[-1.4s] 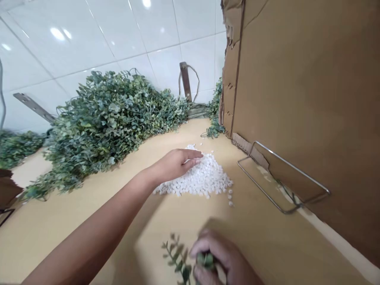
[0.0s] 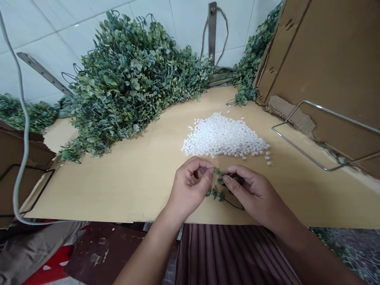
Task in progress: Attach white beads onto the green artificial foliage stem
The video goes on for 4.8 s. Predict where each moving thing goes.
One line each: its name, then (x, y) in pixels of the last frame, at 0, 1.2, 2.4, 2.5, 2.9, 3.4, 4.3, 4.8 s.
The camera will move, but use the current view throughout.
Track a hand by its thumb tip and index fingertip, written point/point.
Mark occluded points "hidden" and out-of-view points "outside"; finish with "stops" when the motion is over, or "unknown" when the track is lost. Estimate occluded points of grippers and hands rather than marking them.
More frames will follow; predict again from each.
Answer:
green artificial foliage stem: (223, 188) (242, 201) (226, 201) (227, 200) (227, 200) stops
left hand: (212, 170)/(215, 174) (215, 189)/(219, 193) (218, 174)/(215, 169) (218, 174)/(215, 169) (221, 177)/(219, 172) (225, 177)/(220, 172) stops
right hand: (223, 178)/(219, 182) (246, 173)/(245, 179) (224, 182)/(218, 189) (224, 181)/(219, 187) (223, 180)/(222, 188) (225, 180)/(225, 190) (225, 179)/(225, 188) (227, 180)/(228, 190)

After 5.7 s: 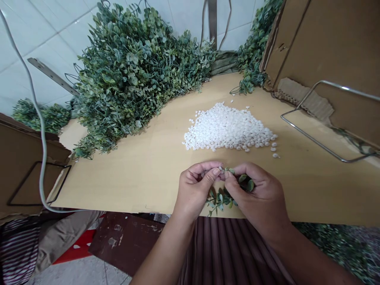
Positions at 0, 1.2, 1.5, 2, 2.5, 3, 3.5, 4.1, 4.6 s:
green artificial foliage stem: (230, 193) (227, 197) (227, 198) (227, 192) (228, 196) (231, 189) (232, 183) (229, 196) (230, 198)
small white bead: (220, 169) (220, 173) (219, 176) (218, 172) (213, 191) (222, 180) (229, 170) (225, 175) (229, 176)
left hand: (227, 169)/(222, 165) (228, 174)/(224, 172) (229, 177)/(223, 173) (211, 177)/(212, 169) (209, 191)/(213, 189) (221, 180)/(220, 176) (180, 145)/(186, 141) (216, 170)/(213, 163) (220, 177)/(216, 172)
right hand: (229, 174)/(229, 184) (227, 178)/(226, 186) (226, 179)/(226, 187) (224, 175)/(224, 183) (218, 193)/(216, 189) (222, 183)/(219, 187) (226, 174)/(226, 185) (223, 179)/(219, 186) (224, 180)/(226, 190)

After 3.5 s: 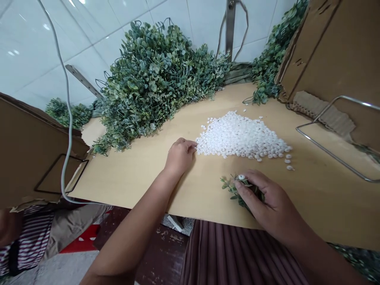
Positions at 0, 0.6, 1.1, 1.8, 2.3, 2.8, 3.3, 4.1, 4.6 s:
green artificial foliage stem: (243, 191) (241, 204) (242, 205) (244, 204) (245, 206) (245, 203) (242, 203) (255, 196) (252, 192)
small white bead: (241, 177) (237, 182) (241, 183) (242, 184) (242, 184) (243, 178) (234, 189) (260, 191) (255, 188)
small white bead: hidden (224, 173) (226, 180) (231, 184) (232, 184) (233, 179) (226, 184) (245, 183) (242, 179)
left hand: (191, 149)/(197, 146) (229, 176)/(226, 169) (233, 183)/(228, 178) (236, 187)/(232, 181) (238, 186)/(232, 182) (223, 186)/(222, 177) (225, 196)/(230, 195) (199, 154)/(204, 151) (202, 153)/(206, 154)
right hand: (238, 181)/(238, 192) (235, 186)/(230, 192) (236, 187)/(238, 197) (239, 187)/(237, 196) (237, 188)/(236, 195) (237, 182)/(233, 189) (233, 201)/(231, 193) (242, 189)/(240, 200) (240, 187)/(235, 191)

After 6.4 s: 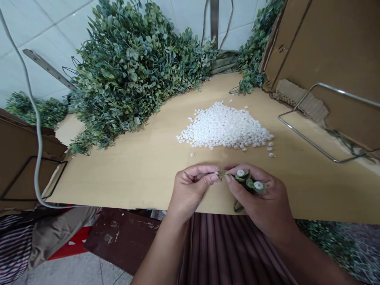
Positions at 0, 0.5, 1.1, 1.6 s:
left hand: (225, 176)/(219, 170) (227, 175)/(220, 170) (227, 175)/(221, 170) (229, 179)/(224, 177)

